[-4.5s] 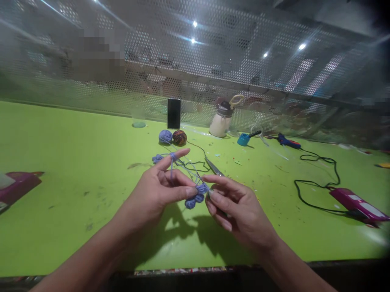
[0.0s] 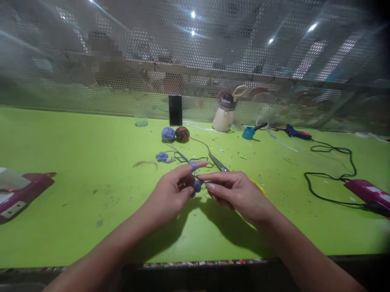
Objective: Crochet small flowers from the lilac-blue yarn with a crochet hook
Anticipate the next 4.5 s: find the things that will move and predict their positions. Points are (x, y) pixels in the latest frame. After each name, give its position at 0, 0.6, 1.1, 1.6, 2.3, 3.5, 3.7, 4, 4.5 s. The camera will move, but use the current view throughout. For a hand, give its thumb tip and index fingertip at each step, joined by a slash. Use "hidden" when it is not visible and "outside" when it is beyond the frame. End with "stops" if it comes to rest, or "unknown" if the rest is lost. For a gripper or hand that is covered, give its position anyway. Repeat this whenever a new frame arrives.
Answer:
lilac-blue crochet flower in progress: (196, 187) (199, 183) (196, 190) (194, 200) (197, 202) (196, 207) (196, 206) (196, 200) (195, 189)
crochet hook: (206, 182) (210, 180) (210, 183) (213, 193) (216, 193) (209, 200) (206, 200) hidden hidden
left hand: (198, 185)/(207, 162) (202, 180)/(198, 158) (196, 187)/(201, 169) (199, 192)/(207, 178) (202, 197)/(209, 183) (203, 198)/(210, 189) (201, 197)/(208, 192) (194, 185)/(203, 186) (202, 180)/(200, 164)
right hand: (203, 187)/(194, 180) (208, 179)/(201, 164) (210, 188)/(200, 175) (219, 199)/(202, 194) (223, 198)/(205, 191) (228, 202)/(203, 201) (231, 201)/(201, 200) (212, 193)/(196, 186) (213, 192)/(198, 181)

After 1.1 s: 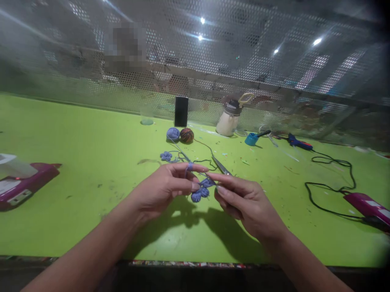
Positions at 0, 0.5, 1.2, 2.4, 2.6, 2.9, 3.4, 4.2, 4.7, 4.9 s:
lilac-blue crochet flower in progress: (202, 191) (200, 201) (203, 203) (201, 207) (201, 206) (201, 200) (201, 190) (199, 193) (206, 191) (205, 192)
crochet hook: (216, 185) (218, 195) (222, 195) (214, 202) (211, 201) hidden hidden hidden (220, 187) (220, 187)
left hand: (202, 188)/(207, 170) (206, 193)/(214, 180) (208, 198)/(215, 185) (209, 199)/(216, 191) (207, 198)/(213, 193) (200, 186)/(208, 187) (209, 181)/(207, 166) (204, 188)/(200, 185) (208, 189)/(213, 175) (208, 187)/(208, 159)
right hand: (216, 189)/(206, 176) (224, 201)/(208, 195) (228, 201)/(211, 193) (232, 205)/(208, 202) (235, 204)/(206, 201) (217, 195)/(201, 187) (218, 194)/(204, 182) (230, 206)/(205, 189) (222, 193)/(209, 176) (222, 193)/(208, 178)

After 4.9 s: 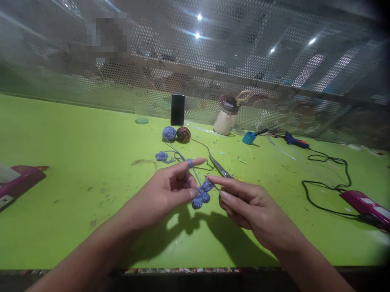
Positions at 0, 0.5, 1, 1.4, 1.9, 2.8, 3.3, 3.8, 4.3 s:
lilac-blue crochet flower in progress: (202, 195) (201, 192) (201, 193) (199, 192) (199, 195) (200, 184) (200, 192) (202, 194) (203, 196)
crochet hook: (217, 189) (213, 190) (215, 192) (213, 191) (213, 190) (209, 186) (214, 189) (219, 191) (220, 193)
left hand: (204, 189)/(205, 160) (209, 187)/(203, 160) (208, 192)/(204, 157) (205, 195)/(204, 156) (205, 196)/(204, 165) (204, 184)/(201, 157) (205, 195)/(203, 161) (207, 197)/(205, 160) (207, 197)/(207, 162)
right hand: (219, 195)/(204, 179) (215, 196)/(201, 179) (215, 195)/(202, 180) (213, 195)/(199, 179) (212, 194)/(198, 180) (209, 186)/(202, 177) (216, 193)/(206, 181) (221, 196)/(211, 188) (229, 198)/(215, 193)

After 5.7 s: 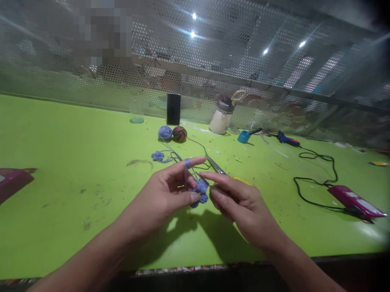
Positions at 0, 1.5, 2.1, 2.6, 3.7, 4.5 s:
crochet hook: (210, 187) (205, 181) stops
left hand: (208, 194)/(207, 160) (201, 186)/(195, 162) (203, 187)/(194, 163) (201, 186)/(195, 163) (205, 187)/(196, 163) (204, 188)/(197, 165)
right hand: (212, 192)/(199, 174) (206, 186)/(191, 175) stops

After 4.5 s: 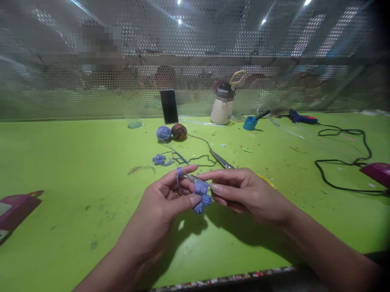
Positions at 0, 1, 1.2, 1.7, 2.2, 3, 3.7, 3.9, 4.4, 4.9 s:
lilac-blue crochet flower in progress: (202, 195) (197, 199) (195, 201) (198, 202) (197, 202) (199, 202) (198, 199) (196, 197) (197, 203) (191, 205)
crochet hook: (210, 186) (207, 187) (207, 191) (207, 190) (207, 190) (205, 187) (208, 188) (209, 187) (208, 192) (203, 193)
left hand: (208, 194)/(197, 167) (205, 191)/(195, 166) (204, 191)/(194, 166) (206, 192)/(197, 168) (206, 191)/(196, 168) (208, 191)/(198, 169) (206, 189)/(197, 166) (204, 184)/(200, 170) (202, 190)/(210, 179) (199, 185)/(193, 167)

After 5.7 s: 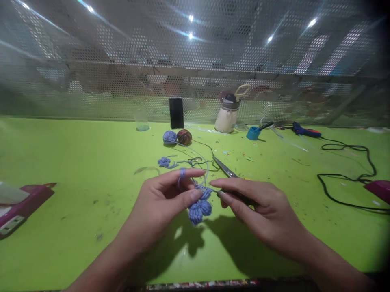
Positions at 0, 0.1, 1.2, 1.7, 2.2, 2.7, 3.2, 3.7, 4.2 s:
lilac-blue crochet flower in progress: (200, 205) (201, 207) (194, 222) (189, 242) (193, 232) (198, 238) (199, 237) (202, 215) (201, 212)
crochet hook: (218, 193) (218, 193) (222, 201) (225, 216) (225, 212) (225, 212) (224, 219) (218, 196) (217, 195)
left hand: (206, 191)/(203, 174) (206, 193)/(204, 175) (208, 205)/(205, 191) (202, 222)/(204, 222) (205, 217)/(206, 221) (210, 233)/(207, 220) (213, 228)/(204, 234) (211, 214)/(209, 176) (213, 203)/(210, 183)
right hand: (221, 196)/(209, 187) (224, 197)/(210, 188) (243, 204)/(225, 204) (248, 214)/(229, 217) (244, 210)/(229, 213) (248, 211)/(230, 216) (239, 217)/(229, 223) (225, 203)/(216, 203) (220, 201)/(213, 201)

